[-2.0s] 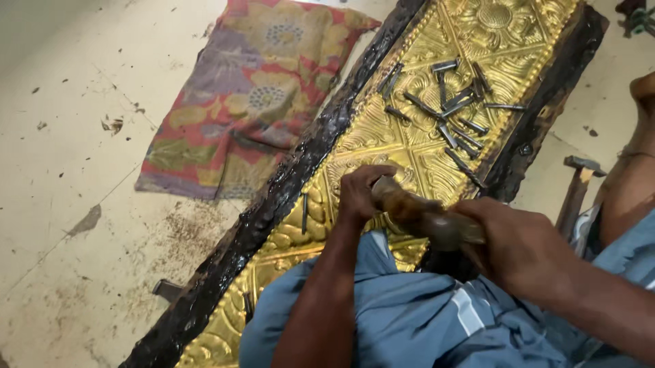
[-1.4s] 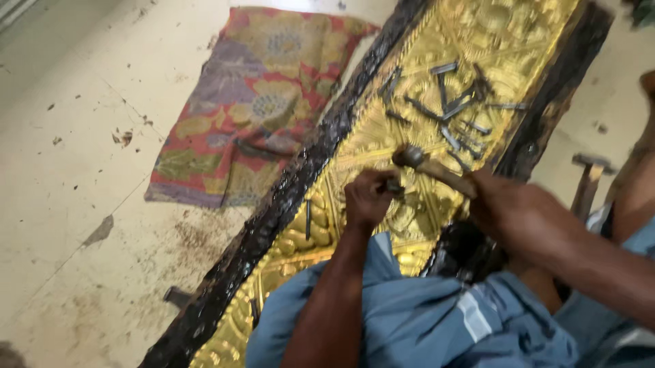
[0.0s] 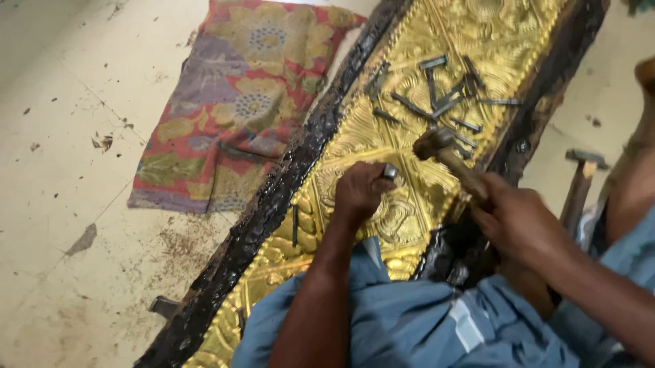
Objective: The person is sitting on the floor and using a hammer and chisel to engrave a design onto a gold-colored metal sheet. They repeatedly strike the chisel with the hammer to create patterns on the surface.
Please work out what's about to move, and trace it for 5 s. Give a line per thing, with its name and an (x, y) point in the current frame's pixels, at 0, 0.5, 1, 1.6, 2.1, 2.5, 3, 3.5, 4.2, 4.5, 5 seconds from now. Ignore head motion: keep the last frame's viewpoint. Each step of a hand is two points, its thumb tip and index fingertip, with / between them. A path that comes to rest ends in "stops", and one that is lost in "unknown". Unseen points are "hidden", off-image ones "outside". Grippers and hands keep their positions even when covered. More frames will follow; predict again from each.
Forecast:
ball-peen hammer with brown handle: (458, 169) (513, 174) (490, 189) (509, 111) (503, 146) hidden hidden hidden (449, 95) (439, 138) (488, 94)
wide flat steel chisel: (389, 173) (390, 165) (398, 173) (387, 150) (345, 144) (377, 151) (373, 148) (376, 143) (373, 153) (381, 151) (372, 160)
left hand: (393, 172)/(383, 160) (384, 167)/(393, 160) (384, 173)/(394, 167) (390, 157)/(380, 146) (355, 146)/(348, 130) (379, 162)/(379, 148) (381, 155)/(374, 150) (386, 155)/(375, 144) (372, 159)/(375, 151) (379, 156)/(384, 147) (376, 166)/(373, 155)
right hand: (480, 203)/(483, 193) (497, 212)/(504, 194) (486, 220)/(492, 213) (481, 165)/(489, 156) (489, 189)/(502, 182) (503, 144)/(508, 153) (521, 194)/(510, 196) (511, 206)/(506, 206) (475, 170)/(484, 150) (472, 189)/(466, 158) (480, 161)/(489, 156)

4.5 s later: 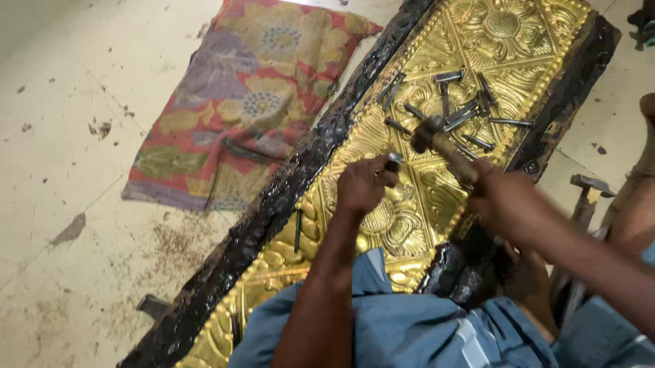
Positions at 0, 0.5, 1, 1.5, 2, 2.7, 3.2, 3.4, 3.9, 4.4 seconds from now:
ball-peen hammer with brown handle: (453, 156) (513, 117) (509, 171) (443, 206) (478, 194) (475, 178) (472, 167) (495, 172) (574, 187) (479, 188)
wide flat steel chisel: (392, 164) (383, 172) (384, 182) (387, 184) (399, 191) (396, 174) (406, 158) (406, 162) (399, 182) (398, 179)
left hand: (391, 169)/(395, 160) (387, 178)/(384, 167) (382, 183)/(388, 173) (389, 188)/(394, 178) (390, 195)/(397, 187) (396, 181)/(394, 169) (403, 174)/(399, 169) (403, 175)/(399, 163) (398, 189)/(398, 177) (400, 184)/(398, 178)
right hand: (483, 209)/(478, 178) (495, 182)/(503, 178) (473, 215)/(477, 198) (474, 237)/(475, 220) (484, 231)/(486, 204) (498, 201)/(500, 196) (474, 211)/(477, 182) (538, 167)/(542, 178) (506, 210)/(511, 182) (496, 227)/(490, 203)

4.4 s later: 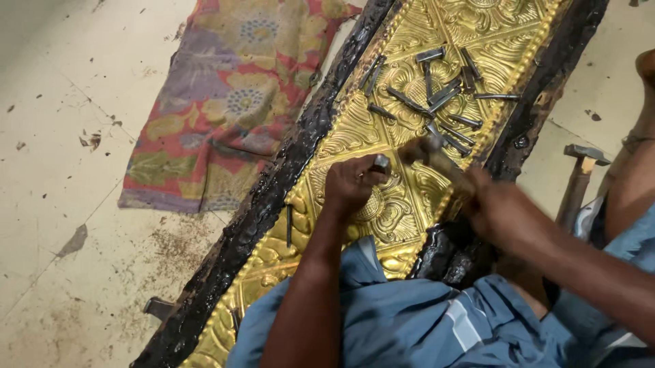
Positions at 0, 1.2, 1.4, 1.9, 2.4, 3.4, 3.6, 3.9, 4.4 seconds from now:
ball-peen hammer with brown handle: (448, 169) (542, 97) (511, 62) (521, 92) stops
slim hammer with dark handle: (574, 194) (574, 194) (574, 194) (574, 194) (574, 194) (573, 240) (595, 216) (636, 210) (501, 201)
wide flat steel chisel: (380, 164) (292, 181) (290, 178) (290, 208) (292, 200) stops
short steel punch: (465, 121) (465, 121) (465, 121) (465, 121) (465, 121) (368, 176) (355, 166) (351, 151) (379, 162)
left hand: (382, 169)/(380, 162) (294, 184)/(282, 178) (288, 187)/(281, 181) (291, 177)/(272, 174) (358, 191)/(347, 179) (369, 174)/(366, 155) (362, 172)/(356, 158) (356, 158)/(353, 147) (379, 165)/(380, 162)
right hand: (479, 206)/(472, 182) (536, 132)/(544, 128) (519, 89)/(540, 60) (595, 161)/(611, 140) (490, 150)/(486, 126) (549, 251)/(581, 218) (565, 226)/(592, 221) (602, 228)/(594, 242) (497, 254)/(497, 238)

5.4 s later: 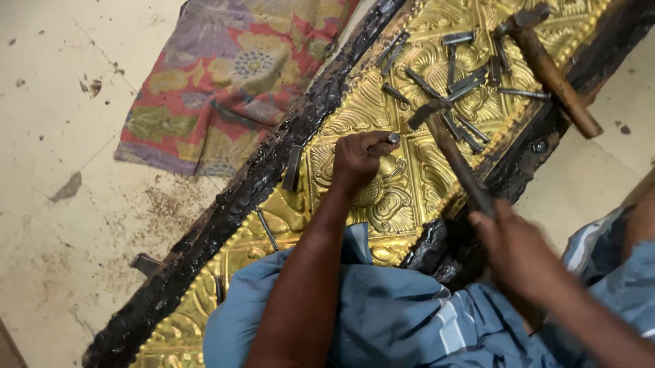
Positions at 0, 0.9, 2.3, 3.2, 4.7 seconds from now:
slim hammer with dark handle: (458, 164) (490, 177) hidden (606, 178) outside
short steel punch: (392, 140) (388, 134) (396, 136) (395, 145) (285, 129)
left hand: (389, 139)/(390, 133) (385, 135)/(388, 131) (384, 141)/(387, 133) (384, 137)/(391, 138) (291, 146)/(281, 127)
right hand: (482, 212)/(485, 202) (505, 243)/(502, 229) (478, 229)/(494, 221) (517, 235)/(527, 228) (604, 223)/(615, 218)

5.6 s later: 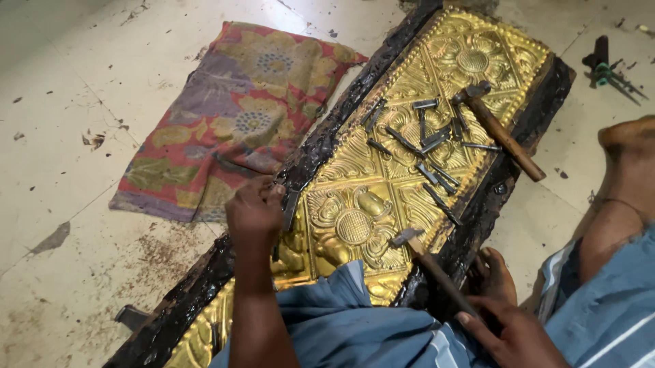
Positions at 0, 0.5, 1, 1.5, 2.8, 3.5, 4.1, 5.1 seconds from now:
slim hammer with dark handle: (440, 278) (434, 281) (434, 281) (440, 275) (492, 182) (476, 153) (461, 167) (422, 181)
short steel punch: (278, 191) (274, 240) stops
square-shank steel punch: (435, 138) (418, 139) (425, 205) (340, 172) (347, 179) (347, 177) (353, 178) (356, 176)
left hand: (280, 188)/(270, 179) (342, 188)/(337, 171) (417, 226)/(430, 189) (351, 183)/(345, 166) (355, 185)/(356, 175) (353, 186)/(356, 182) (359, 181)/(354, 174) (361, 179)/(363, 175)
right hand: (466, 316)/(469, 304) (437, 153)/(423, 129) (434, 199)/(430, 192) (465, 327)/(467, 304) (495, 239)/(485, 235) (451, 217)/(455, 194) (491, 224)/(493, 179) (470, 212)/(466, 183)

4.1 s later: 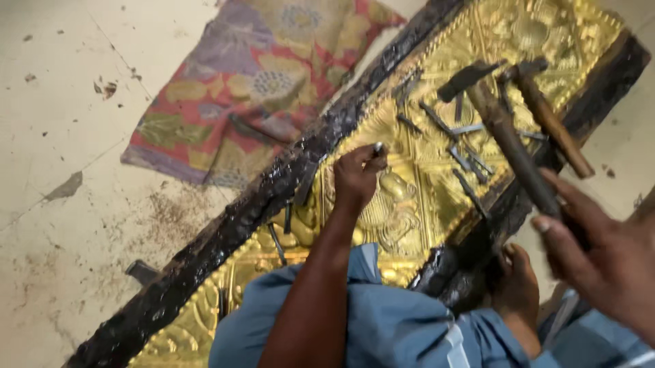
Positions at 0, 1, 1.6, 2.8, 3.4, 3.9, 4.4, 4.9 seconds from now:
slim hammer with dark handle: (514, 151) (459, 162) (607, 145) (463, 192) (546, 178) (494, 176) (468, 195) (497, 186)
square-shank steel punch: (378, 150) (381, 150) (388, 147) (388, 155) (395, 150) (395, 141) (395, 147) (377, 139)
left hand: (381, 153)/(377, 145) (385, 152)/(388, 148) (386, 154)/(390, 149) (391, 151)/(392, 147) (390, 145)/(396, 150) (388, 142)/(397, 149) (391, 142)/(396, 140) (379, 147)/(380, 138)
right hand: (533, 219)/(543, 168) (508, 201)/(507, 168) (506, 241)/(509, 219) (485, 249)/(492, 218) (538, 259)/(551, 225) (515, 246)/(524, 218) (492, 246)/(500, 218) (524, 257)/(528, 228)

